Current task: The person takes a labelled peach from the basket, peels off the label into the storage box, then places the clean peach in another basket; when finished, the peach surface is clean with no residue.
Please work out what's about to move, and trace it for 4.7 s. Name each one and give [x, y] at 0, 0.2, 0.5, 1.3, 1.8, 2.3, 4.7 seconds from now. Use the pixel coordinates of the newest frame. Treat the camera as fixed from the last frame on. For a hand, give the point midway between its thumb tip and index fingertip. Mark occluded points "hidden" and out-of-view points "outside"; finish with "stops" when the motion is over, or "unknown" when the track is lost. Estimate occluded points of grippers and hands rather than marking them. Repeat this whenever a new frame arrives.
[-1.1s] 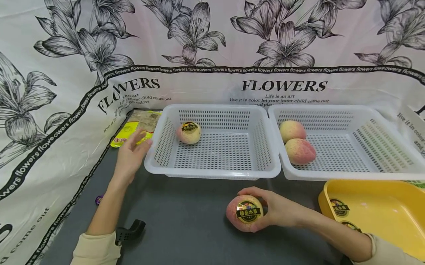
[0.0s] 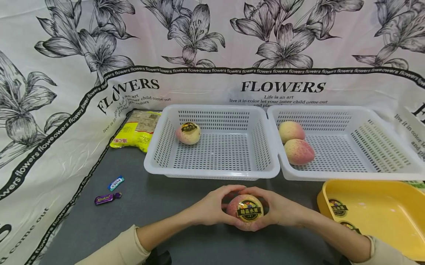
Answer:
round black and gold label: [249, 211] [250, 210] [251, 211] [250, 212] [251, 212] [250, 211] [366, 207]
right hand: [247, 207] [254, 199] [267, 195] [260, 207] [260, 208] [258, 207] [361, 190]

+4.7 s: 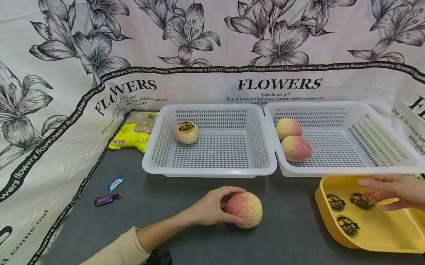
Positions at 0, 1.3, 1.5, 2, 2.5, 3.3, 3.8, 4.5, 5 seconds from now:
pink and yellow peach: [244, 210] [244, 210] [243, 210] [243, 210] [243, 210] [258, 194] [307, 128] [324, 129] [319, 133]
left hand: [246, 205] [244, 201] [235, 180] [154, 124] [156, 142] stops
right hand: [358, 185] [248, 199] [248, 199] [248, 200] [248, 199] [264, 182] [316, 121] [328, 121] [323, 125]

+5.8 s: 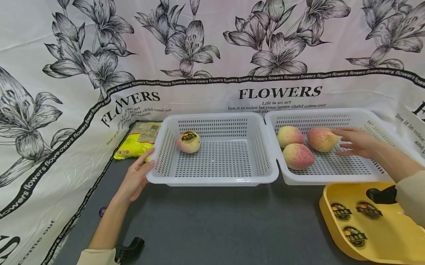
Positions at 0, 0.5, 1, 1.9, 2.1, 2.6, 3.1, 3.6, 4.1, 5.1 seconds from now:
pink and yellow peach: [189, 142] [189, 142] [189, 142] [189, 142] [188, 142] [187, 142] [190, 142] [197, 133] [218, 180] [243, 222]
round black and gold label: [189, 136] [189, 136] [189, 136] [189, 136] [188, 136] [186, 136] [192, 134] [203, 125] [226, 172] [249, 217]
left hand: [158, 154] [158, 154] [158, 154] [157, 154] [157, 154] [157, 154] [157, 154] [157, 154] [157, 154] [150, 140]
right hand: [339, 129] [333, 106] [272, 89] [199, 125] [192, 134] [189, 139] [193, 138] [204, 131] [225, 175] [248, 217]

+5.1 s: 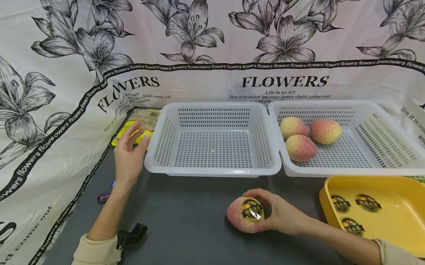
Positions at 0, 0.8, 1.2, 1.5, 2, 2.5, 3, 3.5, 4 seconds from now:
left hand: [150, 129] [247, 201] [249, 208] stops
right hand: [250, 209] [250, 211] [262, 199] [270, 200] [263, 201] [262, 197] [258, 199] [258, 204] [259, 203]

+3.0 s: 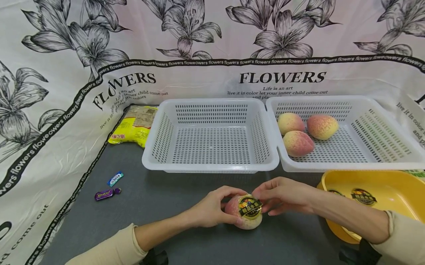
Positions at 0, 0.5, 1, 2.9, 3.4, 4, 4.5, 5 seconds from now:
round black and gold label: [250, 207] [250, 207] [250, 205] hidden hidden [380, 225] stops

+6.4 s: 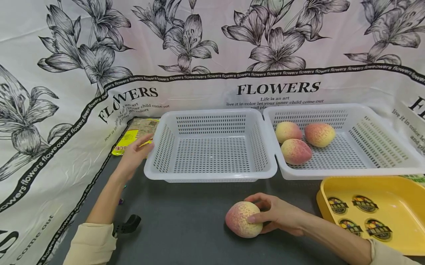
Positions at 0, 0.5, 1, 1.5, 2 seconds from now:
pink and yellow peach: [244, 219] [246, 219] [300, 153] [330, 148] [329, 156]
right hand: [250, 207] [253, 206] [310, 146] [337, 140] [337, 147]

